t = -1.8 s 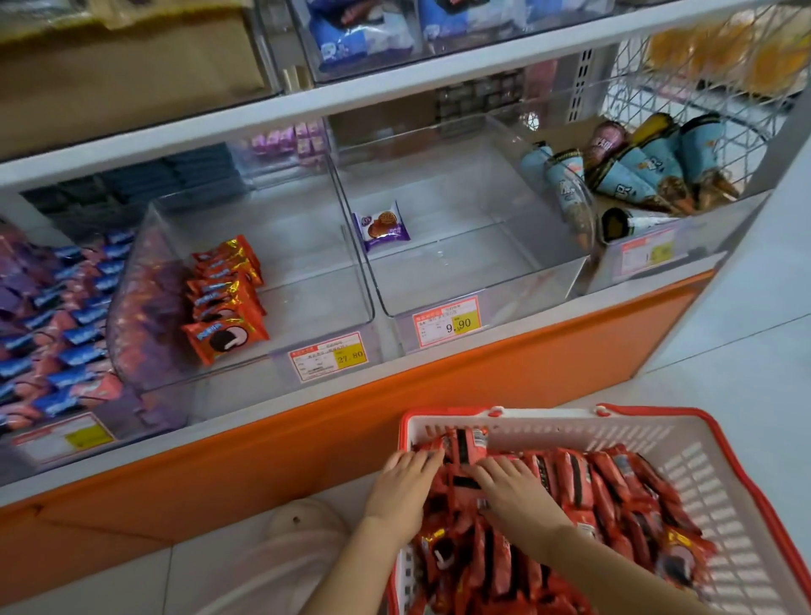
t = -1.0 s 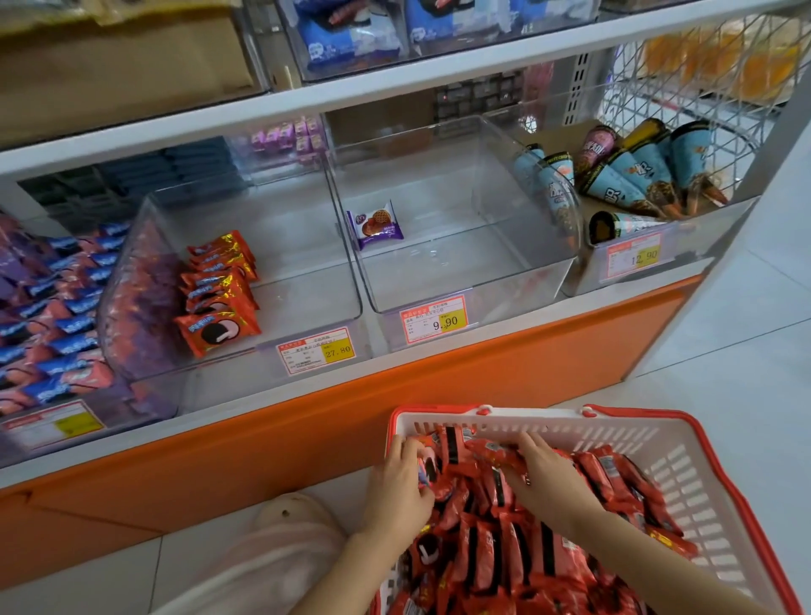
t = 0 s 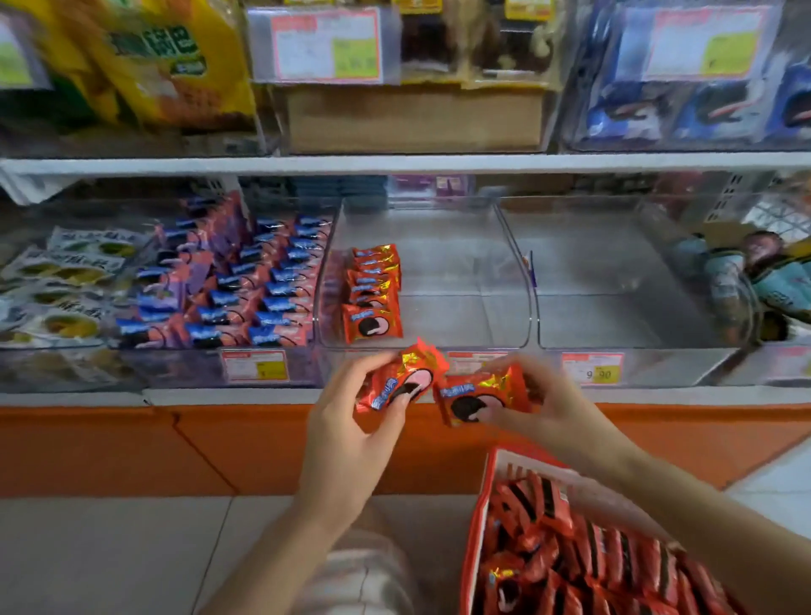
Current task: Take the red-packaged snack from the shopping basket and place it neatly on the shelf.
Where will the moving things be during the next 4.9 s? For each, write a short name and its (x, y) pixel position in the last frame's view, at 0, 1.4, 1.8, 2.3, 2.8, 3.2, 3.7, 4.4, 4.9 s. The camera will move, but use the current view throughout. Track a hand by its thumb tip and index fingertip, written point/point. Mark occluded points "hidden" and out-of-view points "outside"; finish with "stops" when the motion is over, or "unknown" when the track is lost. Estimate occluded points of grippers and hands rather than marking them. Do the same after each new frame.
red snack packet: (479, 394) (370, 331) (366, 322) stops
red snack packet: (403, 377) (271, 346) (318, 354) (409, 309) (364, 338) stops
left hand: (405, 393)/(403, 352) (274, 358)/(256, 325) (315, 364)/(296, 329) (358, 386)/(343, 324) (357, 412)/(346, 351) (354, 412)/(345, 352) (340, 422)/(339, 352) (497, 480)/(503, 455) (539, 553)/(542, 526)
right hand: (473, 410)/(475, 377) (359, 336)/(358, 302) (339, 359)/(313, 308) (402, 319)/(400, 293) (362, 349)/(363, 329) (363, 348)/(373, 327) (384, 305)/(388, 308) (597, 497)/(587, 484) (609, 565)/(614, 508)

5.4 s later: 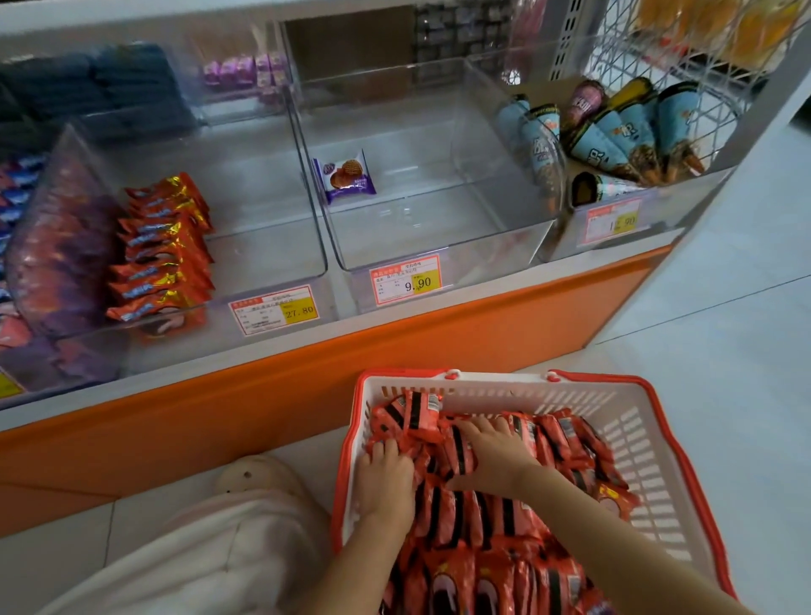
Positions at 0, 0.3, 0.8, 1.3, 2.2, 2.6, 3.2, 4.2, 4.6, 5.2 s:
red snack packet: (457, 448) (457, 450) (438, 432) (387, 404) (81, 315) (138, 258) (168, 315) (176, 327) (150, 318) (150, 318)
red snack packet: hidden (418, 458) (412, 432) (359, 414) (50, 408) (55, 391) (43, 383) (18, 373) outside (10, 402)
left hand: (405, 461)/(407, 446) (402, 464)/(405, 451) (421, 436)/(407, 414) (350, 409)/(332, 383) (46, 427)/(26, 392) (40, 408)/(29, 370) (38, 389)/(19, 340) (22, 385)/outside outside (58, 407)/(22, 367)
right hand: (446, 480)/(452, 413) (456, 459)/(453, 423) (437, 442)/(437, 404) (372, 406)/(386, 373) (109, 315)/(109, 282) (138, 270)/(149, 249) (166, 318)/(161, 299) (151, 322)/(154, 305) outside outside

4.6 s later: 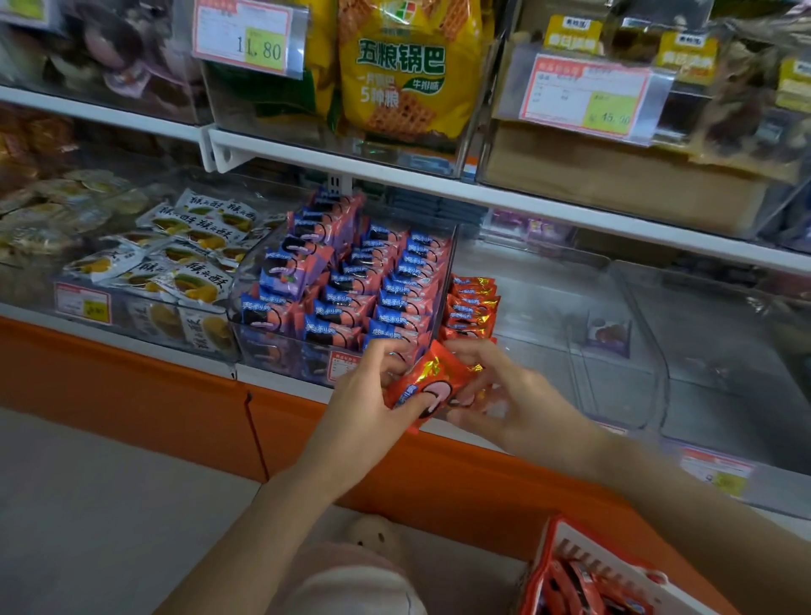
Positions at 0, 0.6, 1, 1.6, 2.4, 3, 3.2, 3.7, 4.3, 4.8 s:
red snack packet: (431, 380) (465, 421) (531, 358) (463, 398) stops
left hand: (440, 389)/(416, 341) (466, 435)/(479, 401) (436, 410)/(438, 348) (423, 438)/(426, 378) (421, 435)/(425, 373) (419, 438)/(424, 375) (419, 438)/(424, 376) (407, 438)/(419, 376) (600, 614)/(607, 570) outside/(559, 613)
right hand: (441, 411)/(439, 345) (473, 446)/(466, 386) (534, 370)/(535, 342) (479, 397)/(472, 383) (468, 383)/(464, 383) (462, 387)/(455, 379) (461, 381)/(450, 383) (511, 405)/(487, 374) outside outside

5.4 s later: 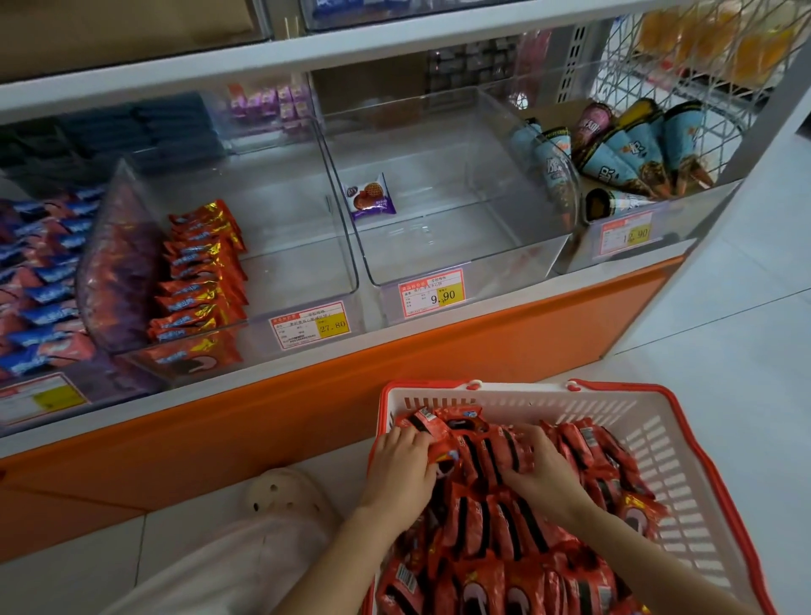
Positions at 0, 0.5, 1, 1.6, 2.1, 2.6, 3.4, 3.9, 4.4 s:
red snack packet: (511, 450) (479, 441) (418, 363) (250, 222) (269, 214) (302, 236) (256, 213) (242, 212) (251, 208)
red snack packet: (432, 435) (445, 406) (284, 338) (130, 256) (181, 225) (174, 226) (179, 228) (183, 230) (186, 227)
left hand: (438, 449)/(437, 422) (458, 414)/(438, 384) (295, 354)/(276, 323) (74, 262)/(80, 228) (146, 238)/(144, 207) (140, 238)/(137, 208) (146, 243)/(140, 212) (150, 243)/(143, 212) (154, 234)/(136, 208)
right hand: (499, 467)/(507, 419) (453, 456)/(455, 413) (414, 378)/(411, 351) (254, 238)/(252, 212) (264, 224)/(277, 219) (298, 236)/(288, 217) (267, 207)/(254, 185) (255, 217)/(236, 206) (207, 224)/(196, 196)

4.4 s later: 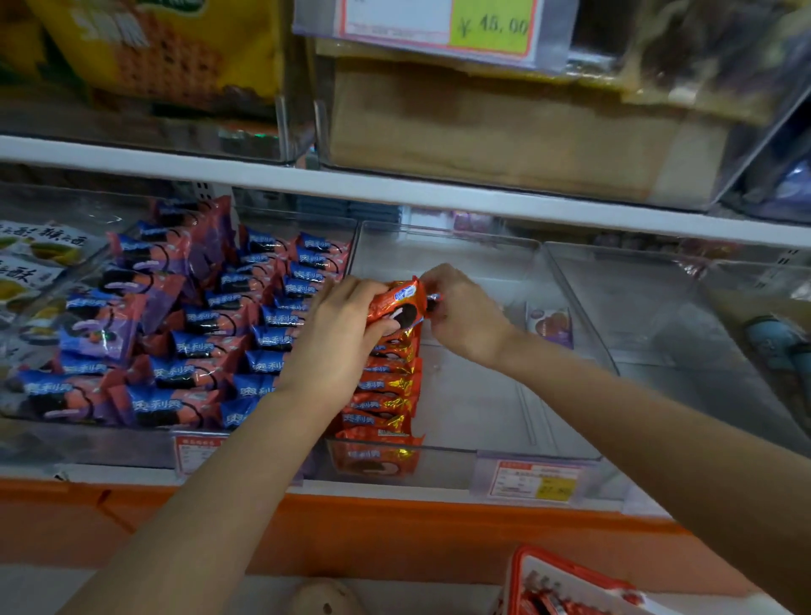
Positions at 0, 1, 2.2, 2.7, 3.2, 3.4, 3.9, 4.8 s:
red snack packet: (398, 306) (470, 314) (437, 313) stops
left hand: (394, 315)/(384, 283) (350, 336)/(356, 321) (351, 340)/(350, 332) (387, 469)/(401, 424) outside/(562, 566) outside outside outside
right hand: (428, 314)/(424, 282) (465, 316)/(486, 304) (458, 328)/(441, 291) (520, 439)/(487, 391) outside outside outside outside

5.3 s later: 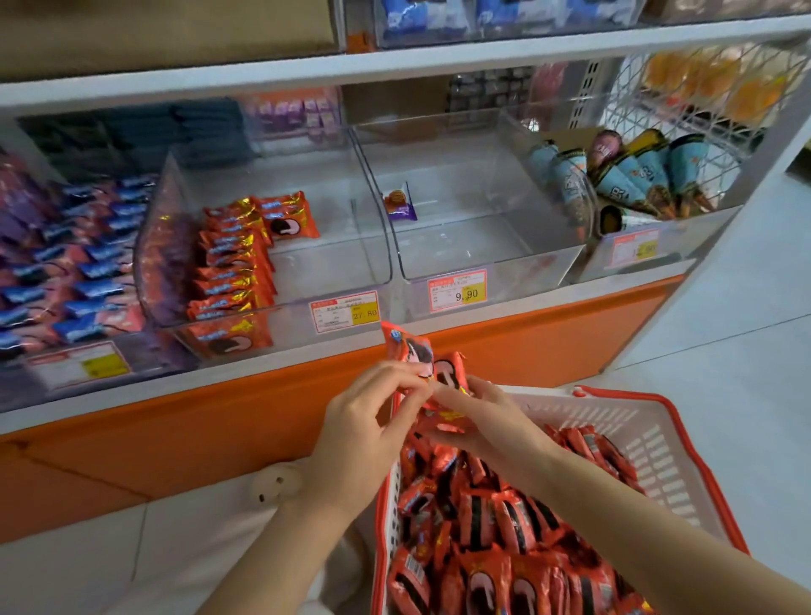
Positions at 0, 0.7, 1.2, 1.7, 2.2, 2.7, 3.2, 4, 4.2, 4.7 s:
red snack packet: (447, 384) (400, 365) (352, 294) (307, 233) (307, 231) (296, 234) (288, 236) (280, 234) (278, 233) (272, 232)
red snack packet: (408, 351) (351, 334) (242, 286) (176, 231) (221, 228) (222, 234) (225, 234) (229, 227) (221, 210) (319, 241)
left hand: (431, 389)/(432, 384) (354, 350)/(336, 309) (233, 286)/(215, 259) (155, 229)/(138, 206) (208, 240)/(192, 206) (209, 240)/(191, 207) (211, 243)/(191, 205) (189, 230)/(180, 217) (182, 214)/(155, 205) (174, 274)/(186, 275)
right hand: (425, 384)/(417, 383) (388, 379)/(383, 364) (346, 309)/(347, 283) (291, 245)/(304, 222) (298, 236)/(311, 212) (280, 241)/(293, 208) (284, 239)/(282, 206) (214, 249)/(227, 216) (194, 242)/(199, 227) (303, 245)/(316, 237)

